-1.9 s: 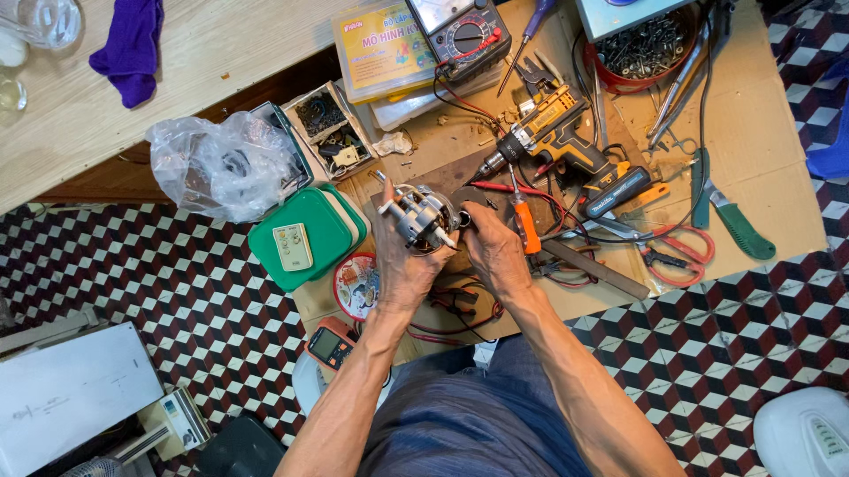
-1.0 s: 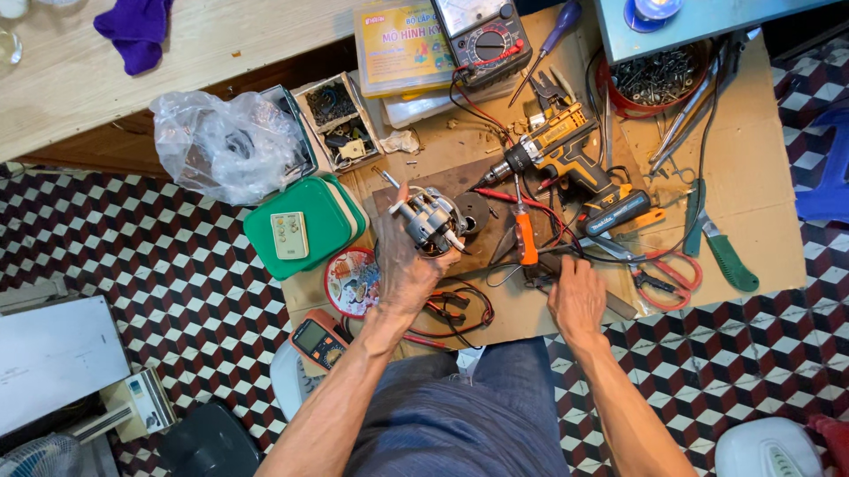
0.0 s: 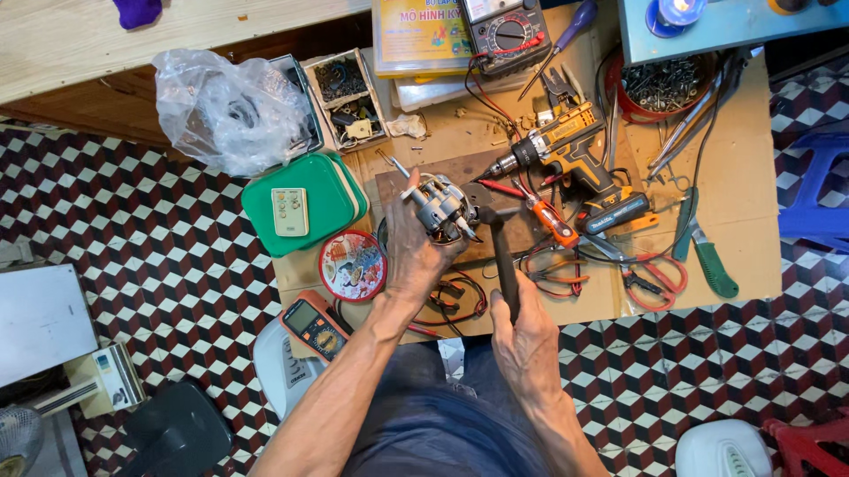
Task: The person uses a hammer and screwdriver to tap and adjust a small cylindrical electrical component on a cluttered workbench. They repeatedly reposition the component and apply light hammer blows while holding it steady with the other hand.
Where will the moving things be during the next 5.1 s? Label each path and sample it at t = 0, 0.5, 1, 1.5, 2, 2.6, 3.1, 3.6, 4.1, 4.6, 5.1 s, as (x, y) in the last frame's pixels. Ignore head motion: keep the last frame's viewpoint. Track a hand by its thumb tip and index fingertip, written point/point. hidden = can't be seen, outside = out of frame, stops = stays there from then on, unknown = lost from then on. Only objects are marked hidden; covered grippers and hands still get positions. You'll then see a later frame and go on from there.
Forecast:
right hand: (499, 294)/(513, 267) (501, 292)/(519, 260) (505, 295)/(520, 265) (501, 289)/(514, 259) (509, 290)/(519, 263) (511, 296)/(524, 263) (507, 293)/(519, 265) (506, 292)/(517, 261) (511, 289)/(523, 268) (498, 274)/(511, 262) (488, 266)/(503, 255)

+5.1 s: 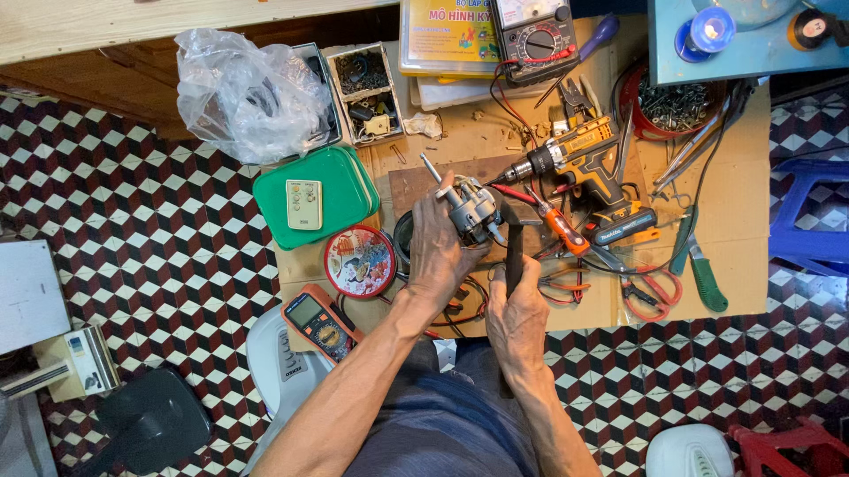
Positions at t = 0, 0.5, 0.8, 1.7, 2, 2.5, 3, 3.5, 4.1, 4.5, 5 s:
small cylindrical metal electric motor: (471, 209) (470, 210) (470, 210) (469, 210) (467, 208) (463, 212) (457, 214) (453, 214) (379, 247) (379, 254) (358, 249)
hammer with dark handle: (515, 266) (519, 269) (513, 267) (545, 270) (534, 270) (556, 291) (544, 266) stops
orange-handled screwdriver: (560, 227) (560, 227) (560, 227) (560, 227) (560, 227) (560, 227) (552, 216) (577, 232) (553, 247) (540, 253) (538, 255)
left hand: (487, 242)/(450, 171) (487, 234)/(445, 171) (484, 240)/(445, 174) (484, 237)/(449, 174) (486, 234)/(445, 173) (482, 240)/(446, 175) (479, 241)/(449, 184) (480, 243)/(432, 178) (412, 250)/(367, 215) (372, 255)/(373, 239) (392, 254)/(339, 222)
right hand: (500, 270)/(515, 261) (504, 276)/(514, 271) (498, 274)/(509, 268) (514, 277)/(528, 272) (517, 289)/(527, 281) (545, 295)/(548, 277) (562, 236)/(558, 206) (579, 242)/(574, 217) (565, 253)/(563, 235) (555, 257)/(552, 239) (559, 260)/(556, 245)

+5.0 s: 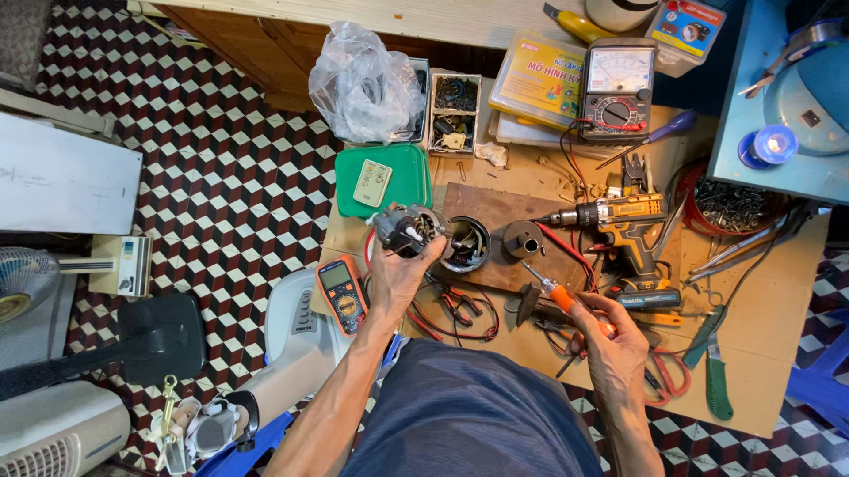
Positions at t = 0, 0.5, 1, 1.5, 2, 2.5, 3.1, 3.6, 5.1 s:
small cylindrical metal electric motor: (410, 232) (436, 237) (466, 245) (474, 247) (477, 243) (477, 244) (477, 245) (474, 243) (484, 241)
orange-handled screwdriver: (561, 295) (559, 300) (544, 289) (544, 277) (539, 270) (539, 266) (527, 255) (503, 244) (513, 256)
left hand: (438, 244)/(402, 206) (469, 255)/(421, 212) (485, 276)/(452, 215) (487, 282)/(469, 222) (487, 284)/(473, 224) (489, 285)/(472, 224) (487, 283)/(473, 222) (488, 276)/(470, 222) (478, 236)/(456, 231)
right hand: (578, 309)/(579, 297) (575, 314)/(576, 303) (551, 306)/(560, 291) (548, 280)/(559, 273) (542, 274)/(553, 270) (544, 274)/(552, 269) (530, 257)/(544, 248) (517, 279)/(515, 260) (503, 288)/(513, 280)

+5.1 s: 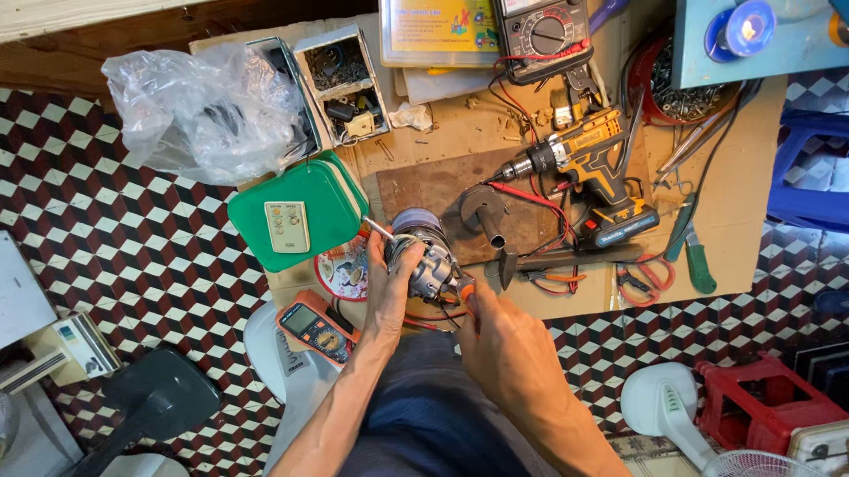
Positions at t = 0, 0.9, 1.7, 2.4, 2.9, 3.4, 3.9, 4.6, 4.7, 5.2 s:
small cylindrical metal electric motor: (424, 262) (425, 261) (424, 262) (421, 259) (432, 244) (432, 244) (434, 256) (425, 247) stops
orange-handled screwdriver: (466, 290) (469, 291) (517, 311) (524, 300) (532, 294) (550, 284) (534, 265) (558, 250) (557, 247) (545, 239)
left hand: (416, 245)/(390, 224) (416, 251)/(382, 230) (407, 246)/(370, 214) (372, 200)/(390, 208) (370, 190)/(394, 184) (392, 301)/(361, 268) (484, 284)/(409, 242) (472, 259)/(391, 247) (473, 259)/(392, 251) (451, 286)/(418, 227)
right hand: (467, 313)/(475, 292) (483, 332)/(478, 283) (512, 325)/(525, 306) (544, 327)/(528, 310) (562, 330)/(539, 317) (569, 337)/(568, 299) (554, 307)/(553, 269) (585, 293)/(595, 256) (578, 292)/(589, 253) (560, 280)/(562, 244)

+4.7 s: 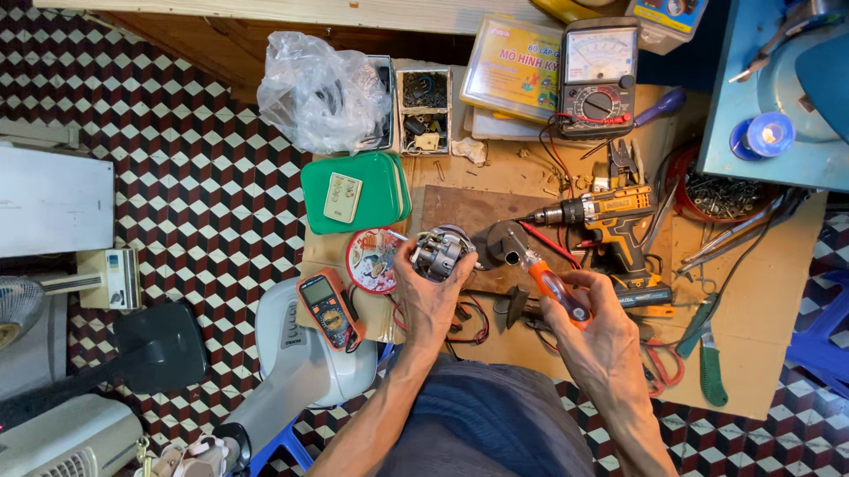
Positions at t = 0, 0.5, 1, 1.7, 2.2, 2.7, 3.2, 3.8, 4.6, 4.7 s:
small cylindrical metal electric motor: (439, 253) (442, 254) (435, 255) (431, 256) (442, 262) (491, 259) (499, 262) (500, 256) (470, 229) (464, 233)
orange-handled screwdriver: (547, 278) (538, 270) (557, 248) (572, 252) stops
long thin dark screw: hidden hidden hidden hidden (544, 303) (581, 291) (562, 289) (549, 281) hidden hidden
left hand: (473, 262)/(411, 240) (449, 285)/(438, 231) (466, 275)/(408, 232) (452, 277)/(403, 236) (460, 297)/(431, 231) (513, 301)/(492, 230) (514, 302)/(508, 234) (509, 298)/(506, 231) (487, 274)/(468, 200) (482, 276)/(461, 205)
right hand: (549, 303)/(568, 277) (538, 290)/(548, 267) (573, 279)/(579, 248) (527, 264)/(540, 259) (559, 294)/(558, 278) (598, 297)/(592, 281) (579, 298)/(573, 282) (562, 288)/(562, 277) (459, 299)/(463, 285) (468, 295)/(473, 277)

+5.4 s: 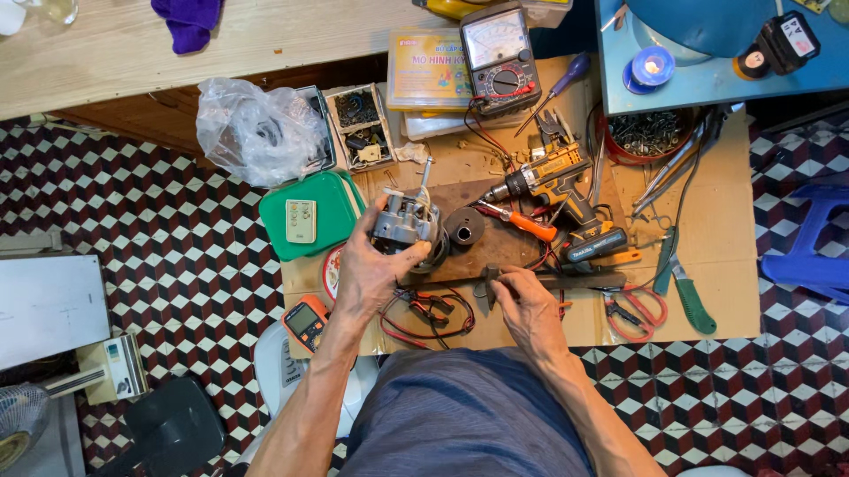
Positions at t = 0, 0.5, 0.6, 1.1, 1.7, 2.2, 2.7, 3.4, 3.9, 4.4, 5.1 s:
small cylindrical metal electric motor: (405, 221) (400, 222) (418, 228) (442, 238) (437, 238) (438, 239) (436, 238) (433, 236) stops
long thin dark screw: (491, 274) (493, 276) (497, 270) (501, 230) (476, 225) (465, 229) (454, 230) (482, 227) (493, 229) (457, 228) (449, 228)
left hand: (428, 248)/(386, 196) (422, 242)/(397, 204) (437, 252)/(402, 205) (452, 269)/(437, 208) (447, 269)/(427, 208) (446, 266)/(428, 206) (452, 266)/(422, 205) (454, 252)/(416, 210) (457, 249)/(417, 210) (455, 251)/(417, 209) (454, 246)/(409, 204)
right hand: (495, 286)/(498, 281) (505, 284)/(506, 278) (507, 279)/(508, 273) (513, 237)/(508, 222) (487, 229)/(487, 217) (476, 231)/(476, 220) (464, 243)/(462, 231) (504, 225)/(496, 221) (512, 229)/(505, 225) (468, 230)/(471, 219) (457, 233)/(458, 221)

